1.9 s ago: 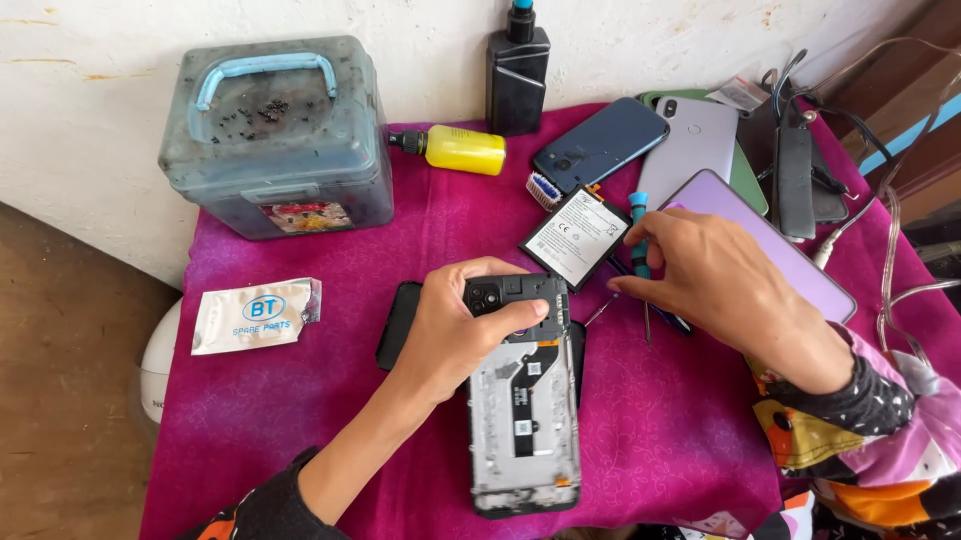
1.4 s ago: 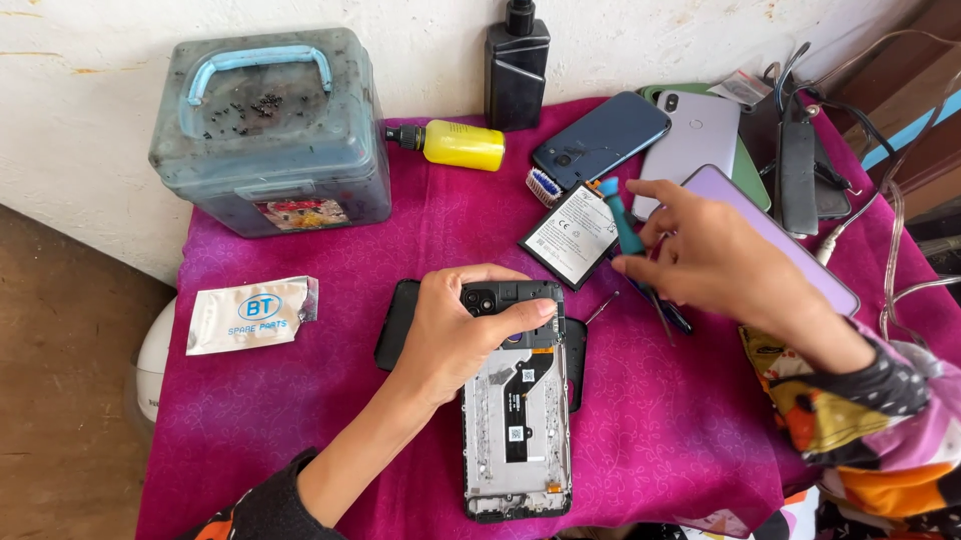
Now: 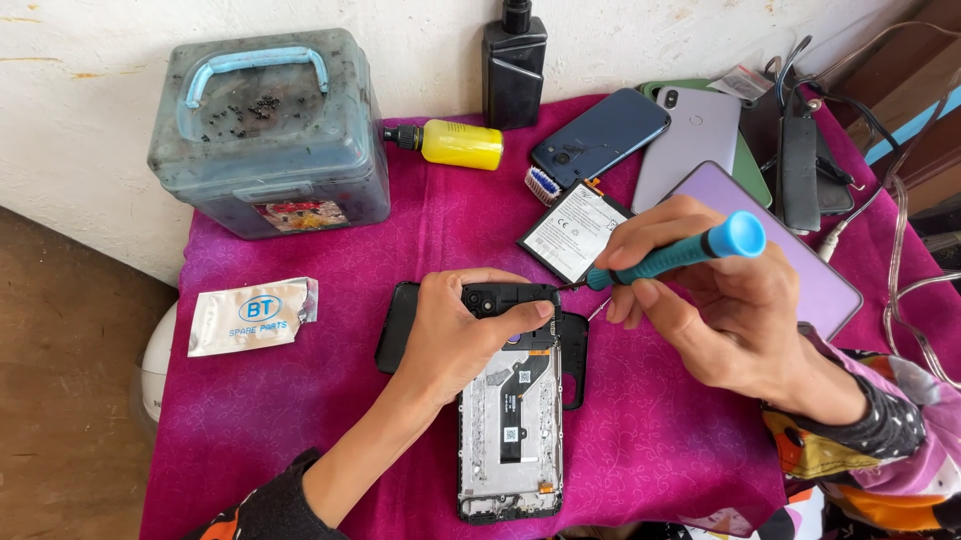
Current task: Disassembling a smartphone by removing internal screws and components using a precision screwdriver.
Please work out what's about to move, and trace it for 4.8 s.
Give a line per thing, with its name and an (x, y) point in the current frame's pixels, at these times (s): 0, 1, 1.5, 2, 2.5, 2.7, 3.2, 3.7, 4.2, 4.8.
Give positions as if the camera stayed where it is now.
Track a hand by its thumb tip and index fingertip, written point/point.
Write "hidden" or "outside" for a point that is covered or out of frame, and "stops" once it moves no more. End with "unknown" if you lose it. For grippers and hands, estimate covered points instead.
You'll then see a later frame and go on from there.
blue precision screwdriver: (664, 260) (653, 259) (655, 267) (642, 250) (649, 274) (646, 262) (655, 277) (660, 255) (644, 262) (643, 258)
right hand: (643, 275)/(622, 264) (637, 272)/(630, 285) (647, 276)/(617, 193) (671, 258)/(644, 208) (654, 292)/(665, 184) (673, 265)/(663, 187) (651, 296)/(635, 242) (681, 306)/(661, 176) (646, 275)/(650, 193) (629, 281)/(629, 211)

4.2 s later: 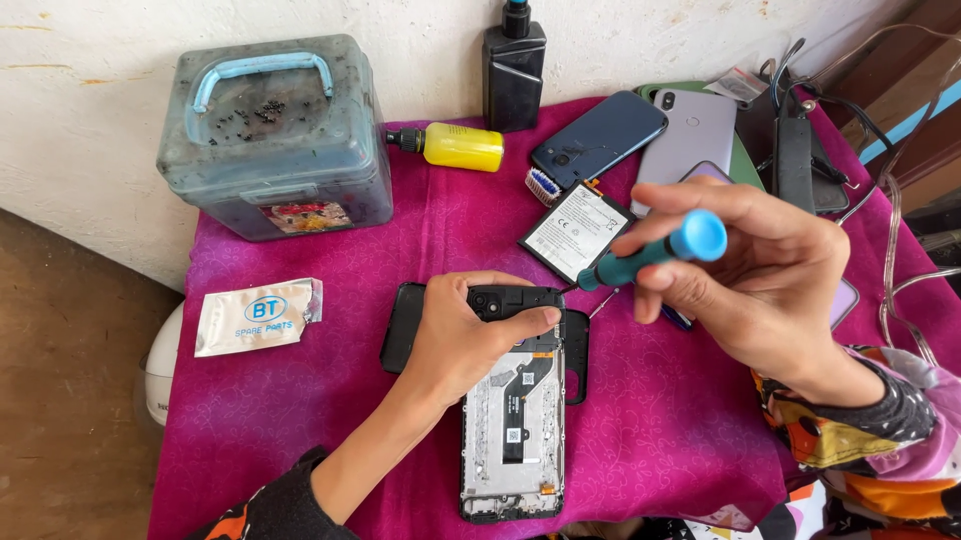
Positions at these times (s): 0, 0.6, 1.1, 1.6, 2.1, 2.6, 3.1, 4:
blue precision screwdriver: (643, 260) (642, 255) (668, 258) (644, 232) (654, 268) (649, 249) (646, 228) (655, 223)
right hand: (645, 272)/(648, 192) (629, 278)/(628, 209) (643, 302)/(629, 203) (666, 242)/(652, 161) (630, 287)/(637, 190) (629, 273)/(628, 218) (659, 251)/(644, 178) (652, 247)/(651, 174)

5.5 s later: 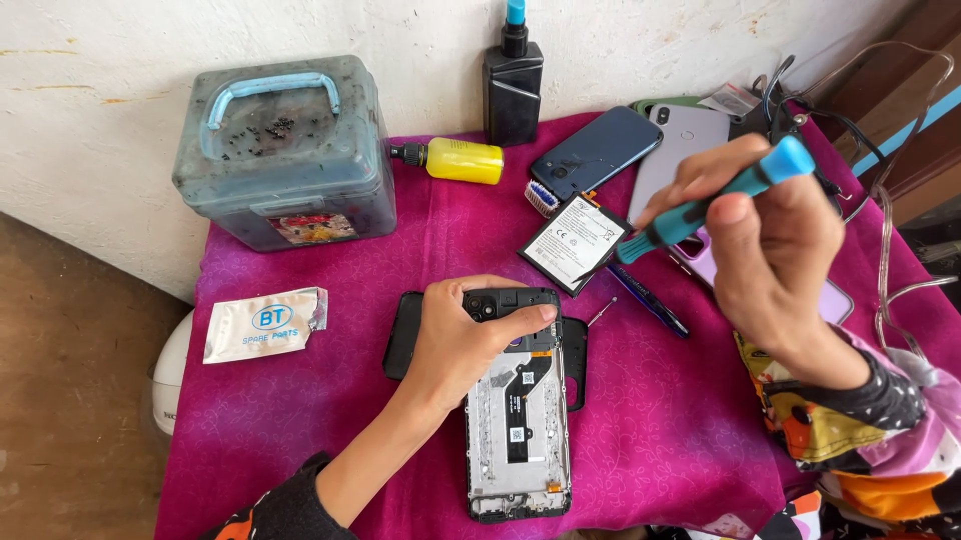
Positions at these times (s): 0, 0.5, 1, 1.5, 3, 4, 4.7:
opened smartphone chassis: (518, 403) (525, 399) (530, 395) (533, 391) (547, 393) (545, 400) (543, 399)
blue precision screwdriver: (694, 213) (603, 266) (587, 279) (589, 295) (585, 273) (576, 274) (578, 271)
left hand: (556, 310)/(544, 308) (544, 285)/(543, 297) (511, 252)/(517, 317) (547, 280)/(541, 275) (568, 354)/(549, 276) (568, 362)/(550, 293) (564, 360)/(552, 288)
right hand: (733, 205)/(697, 191) (553, 304)/(549, 269) (548, 355)/(551, 263) (557, 340)/(546, 276) (568, 343)/(558, 271) (568, 352)/(571, 295) (562, 349)/(564, 289)

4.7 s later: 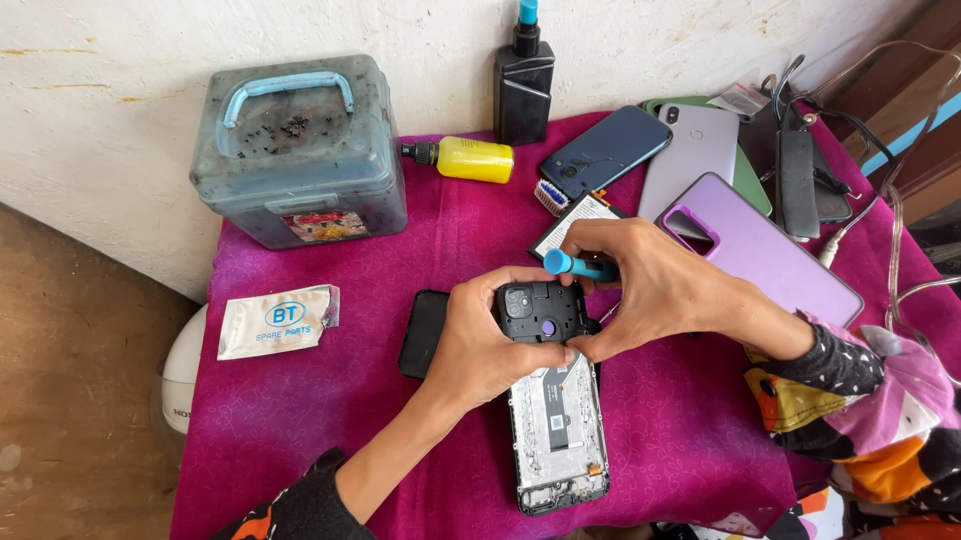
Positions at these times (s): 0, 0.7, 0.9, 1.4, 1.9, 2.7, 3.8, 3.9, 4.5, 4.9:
blue precision screwdriver: (587, 268) (622, 230) (666, 218) (678, 236) (663, 244) (643, 236) (638, 252) (633, 241) (652, 249) (638, 234)
left hand: (573, 357)/(561, 285) (575, 347)/(554, 276) (572, 295)/(560, 285) (563, 296)/(553, 290) stops
right hand: (571, 346)/(573, 287) (596, 258)/(584, 253) (694, 190)/(630, 226) (688, 236)/(682, 222) (664, 247)/(666, 231) (618, 268)/(615, 244) (620, 267)/(602, 160) (618, 254)/(608, 173) (641, 245)/(595, 179) (628, 250)/(617, 205)

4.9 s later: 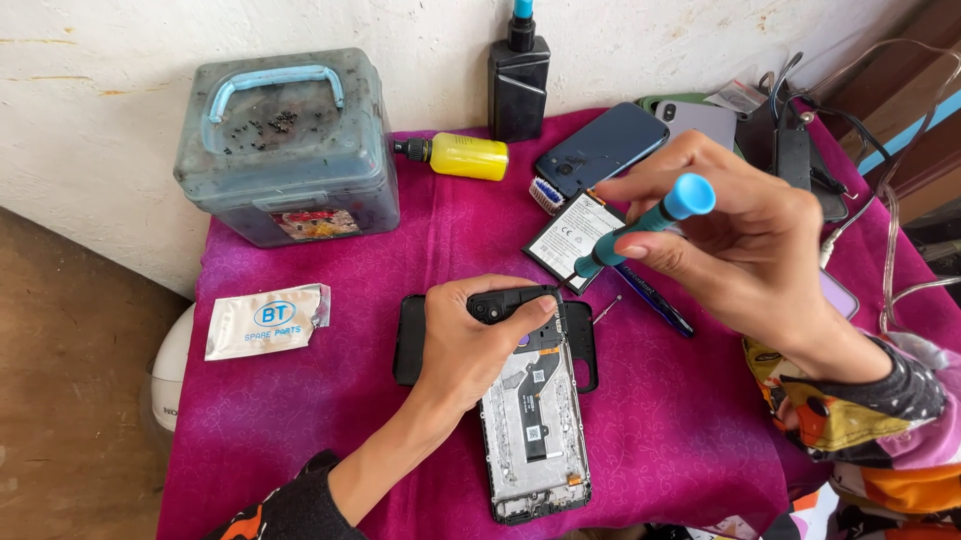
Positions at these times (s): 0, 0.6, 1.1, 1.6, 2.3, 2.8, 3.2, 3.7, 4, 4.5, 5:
blue precision screwdriver: (634, 234) (657, 242) (648, 229) (636, 232) (634, 205) (645, 240) (645, 217) (640, 213) (649, 227) (643, 203) (642, 202)
right hand: (623, 251)/(613, 204) (629, 257)/(619, 212) (651, 236)/(634, 126) (627, 253)/(633, 143) (639, 222)/(628, 146) (613, 260)/(598, 200) (655, 226)/(616, 153) (634, 235)/(627, 149) (689, 267)/(603, 183) (647, 222)/(637, 137) (636, 223)/(640, 131)

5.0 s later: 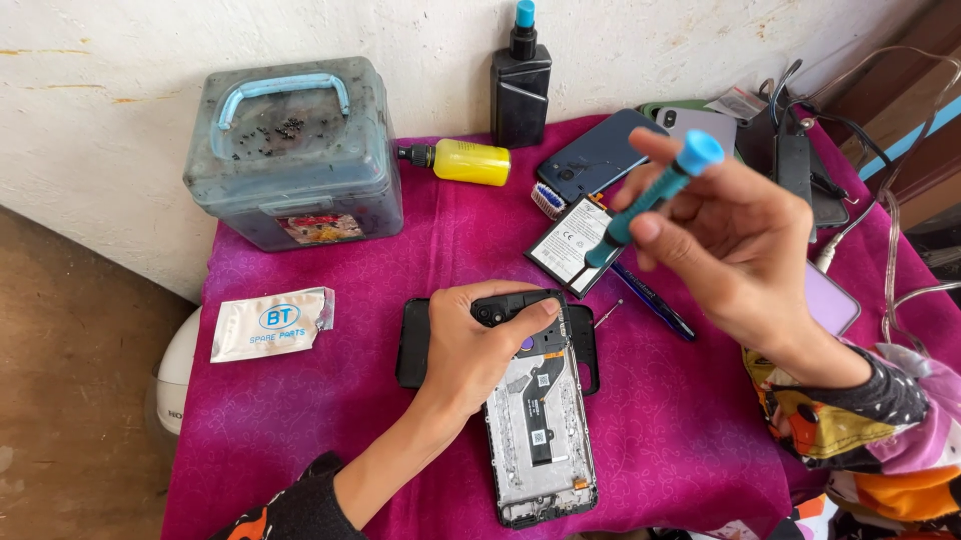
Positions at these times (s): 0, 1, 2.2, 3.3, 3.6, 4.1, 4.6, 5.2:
opened smartphone chassis: (536, 407) (538, 404) (412, 355) (437, 357) (437, 357) (442, 358) (476, 369) (538, 345)
blue precision screwdriver: (643, 207) (696, 171) (587, 239) (577, 272) (570, 271) (563, 270) (620, 214) (581, 256)
left hand: (560, 303)/(553, 300) (559, 300)/(554, 296) (446, 247)/(449, 235) (479, 258)/(472, 244) (483, 258)/(476, 245) (486, 261)/(479, 248) (505, 264)/(494, 247) (510, 250)/(498, 225)
right hand: (636, 228)/(640, 137) (705, 146)/(674, 128) (548, 285)/(558, 261) (521, 362)/(538, 290) (508, 375)/(530, 291) (508, 380)/(526, 299) (590, 231)/(581, 240) (544, 304)/(565, 316)

